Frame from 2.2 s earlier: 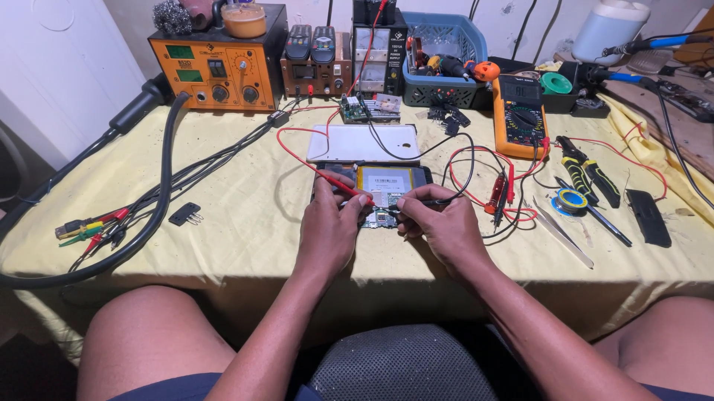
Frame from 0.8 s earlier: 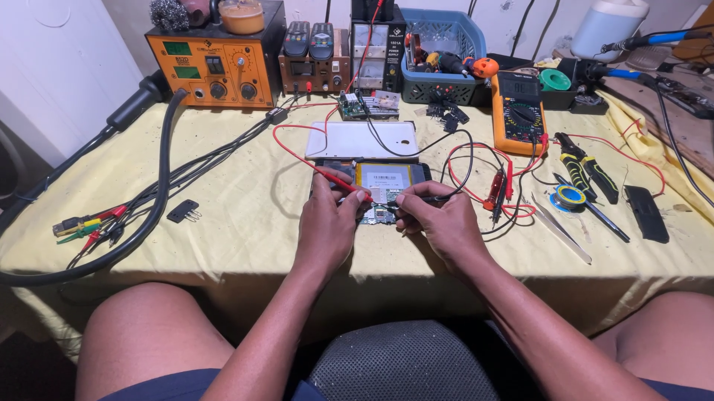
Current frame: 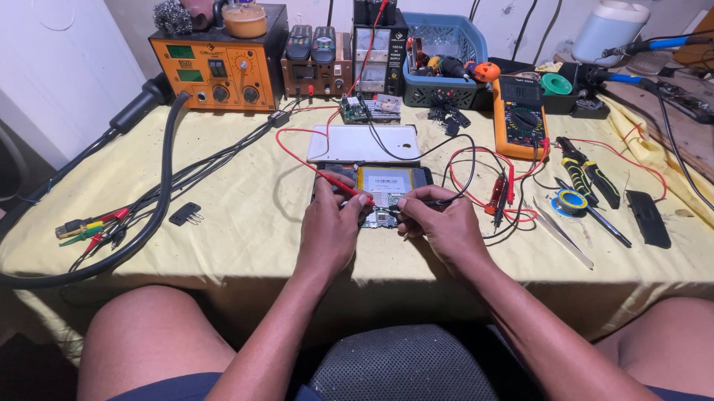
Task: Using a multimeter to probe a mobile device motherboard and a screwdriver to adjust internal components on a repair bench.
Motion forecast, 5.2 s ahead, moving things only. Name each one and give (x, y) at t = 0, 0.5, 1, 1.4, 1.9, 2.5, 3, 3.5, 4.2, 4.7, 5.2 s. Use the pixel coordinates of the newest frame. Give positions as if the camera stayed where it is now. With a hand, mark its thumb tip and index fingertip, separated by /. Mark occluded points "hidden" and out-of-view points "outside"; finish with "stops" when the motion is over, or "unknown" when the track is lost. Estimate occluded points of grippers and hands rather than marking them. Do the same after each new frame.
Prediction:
red test probe: (345, 188) (345, 187) (345, 187) (346, 188) (345, 188) (347, 188) (347, 189) (345, 187) (324, 176) (322, 180) (331, 163)
black test probe: (424, 205) (423, 204) (422, 205) (424, 204) (423, 205) (424, 204) (425, 204) (426, 200) (437, 184) (440, 188) (451, 184)
left hand: (360, 195)/(351, 184) (360, 195)/(351, 185) (359, 197)/(351, 186) (360, 195)/(351, 186) (358, 196)/(351, 186) (360, 196)/(351, 185) (360, 194)/(351, 184) (360, 195)/(349, 183) (330, 172)/(332, 173) (324, 173)/(332, 183) (341, 180)/(345, 189)
right hand: (398, 206)/(399, 205) (398, 206)/(400, 205) (397, 207)/(399, 206) (397, 206)/(399, 205) (397, 207)/(399, 206) (398, 205)/(399, 204) (398, 206)/(400, 205) (402, 200)/(403, 198) (425, 174)/(420, 188) (438, 173)/(421, 189) (442, 172)/(428, 177)

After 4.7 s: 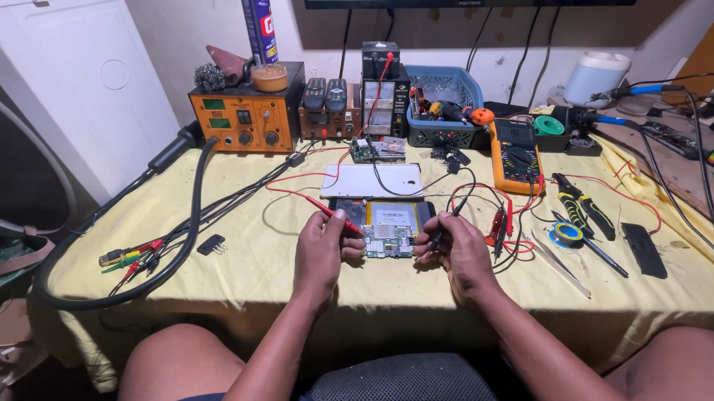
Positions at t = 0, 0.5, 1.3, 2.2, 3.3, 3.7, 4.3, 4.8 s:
red test probe: (338, 218) (345, 203) (446, 236) (443, 231) (441, 232) (439, 232) stops
black test probe: (445, 225) (455, 222) stops
left hand: (339, 211)/(346, 220) (355, 218)/(358, 226) (392, 244)/(366, 215) (383, 250)/(360, 203) (359, 234)/(359, 200) stops

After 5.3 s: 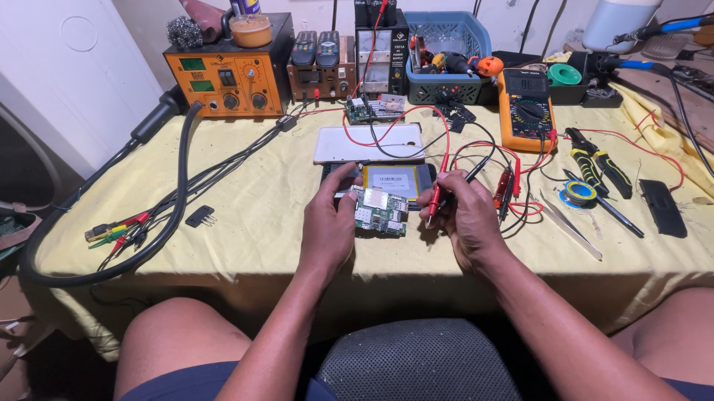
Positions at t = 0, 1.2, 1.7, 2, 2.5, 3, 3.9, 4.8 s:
red test probe: (437, 190) (438, 183) (366, 175) (397, 151) (334, 172) (209, 167) (161, 189) (161, 189)
black test probe: (463, 184) (451, 180) (381, 184) (409, 163) (351, 181) (219, 170) (170, 193) (170, 193)
left hand: (349, 195)/(354, 164) (366, 193)/(373, 183) (368, 202)/(369, 193) (368, 206)/(377, 200) (318, 122)/(351, 133) (175, 94)/(198, 94) (270, 171)/(272, 155) (362, 227)/(352, 211)
right hand: (441, 173)/(440, 182) (435, 170)/(429, 165) (370, 186)/(355, 187) (395, 170)/(377, 142) (341, 197)/(319, 171) (380, 206)/(384, 185) (384, 229)/(405, 206) (381, 246)/(397, 200)

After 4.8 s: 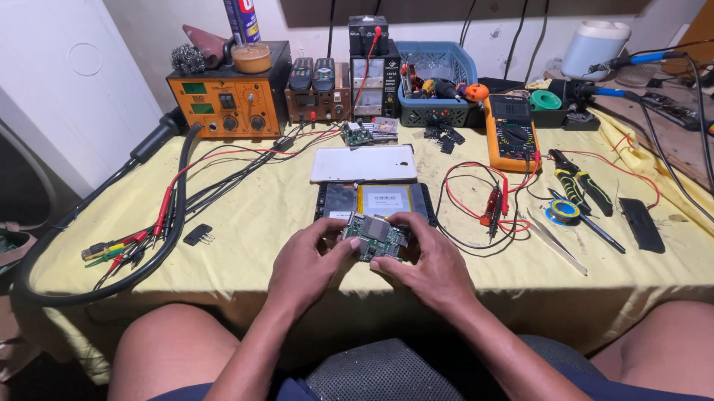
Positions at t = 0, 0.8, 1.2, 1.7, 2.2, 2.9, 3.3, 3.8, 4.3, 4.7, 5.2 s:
green tablet motherboard: (375, 237) (374, 237) (375, 238) (374, 237) (374, 236) (375, 237) (375, 237) (375, 240) (375, 216) (365, 213) (365, 217)
left hand: (356, 245)/(347, 229) (346, 240)/(345, 225) (348, 240)/(343, 233) (345, 238)/(346, 235) (344, 238)/(345, 235) (340, 238)/(343, 237) (342, 239)/(344, 235) (344, 236)/(347, 229) (359, 230)/(338, 203) (354, 230)/(349, 220) (347, 228)/(345, 215)
right hand: (374, 264)/(390, 219) (375, 263)/(392, 219) (374, 264)/(392, 221) (374, 263)/(392, 221) (375, 265)/(393, 223) (374, 263)/(394, 221) (375, 263)/(393, 221) (393, 242)/(387, 223) (399, 225)/(400, 212) (389, 222)/(390, 216) (389, 227)/(385, 224)

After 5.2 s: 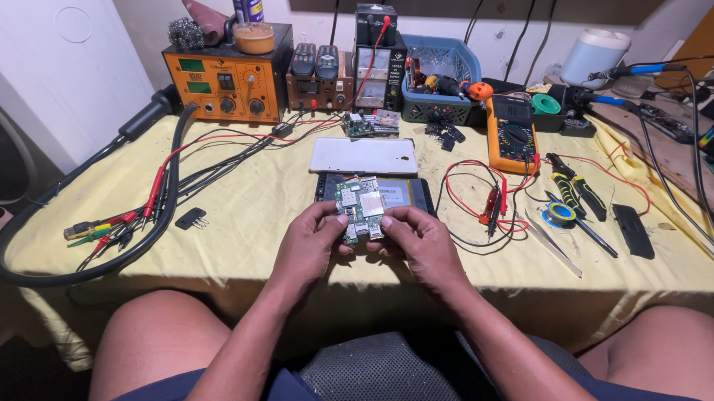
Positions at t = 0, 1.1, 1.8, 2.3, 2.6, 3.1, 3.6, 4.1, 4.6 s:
green tablet motherboard: (361, 208) (362, 207) (343, 189) (326, 181) (330, 185) (332, 186) stops
left hand: (343, 219)/(340, 206) (356, 226)/(341, 205) (332, 204)/(314, 184) (312, 180)/(306, 173) (313, 182)/(308, 176) (317, 183)/(313, 179) (326, 192)/(318, 176) (330, 191)/(319, 178) (333, 191)/(319, 179)

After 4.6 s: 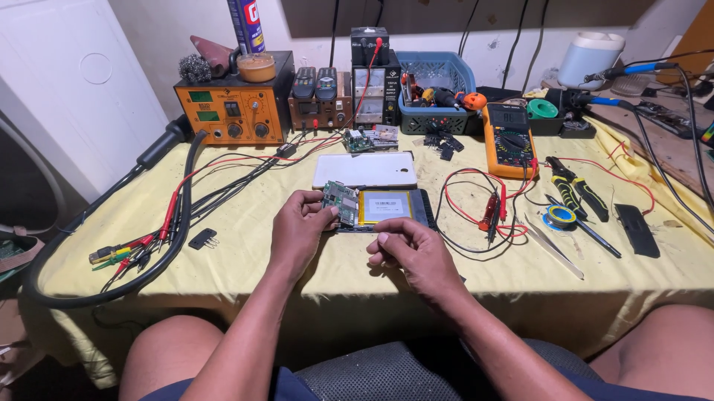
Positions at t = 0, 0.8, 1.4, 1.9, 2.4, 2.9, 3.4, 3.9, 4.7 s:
green tablet motherboard: (340, 203) (340, 204) (341, 208) (340, 209) (340, 209) (340, 209) (340, 209) (340, 209) (343, 229)
opened black tablet with battery: (375, 209) (375, 209) (375, 209) (375, 209) (375, 209) (375, 209) (375, 211) (377, 211) (381, 229)
left hand: (337, 210)/(324, 199) (330, 211)/(326, 203) (326, 212)/(327, 206) (309, 217)/(315, 213) (316, 235)/(316, 227) (322, 237)/(319, 225) (325, 238)/(325, 228) (330, 228)/(324, 225) (317, 250)/(313, 241)
right hand: (380, 238)/(374, 229) (400, 242)/(396, 226) (426, 242)/(429, 218) (426, 240)/(433, 223) (420, 242)/(436, 225) (422, 239)/(427, 238) (426, 232)/(436, 229) (431, 229)/(436, 230) (440, 247)/(450, 240)

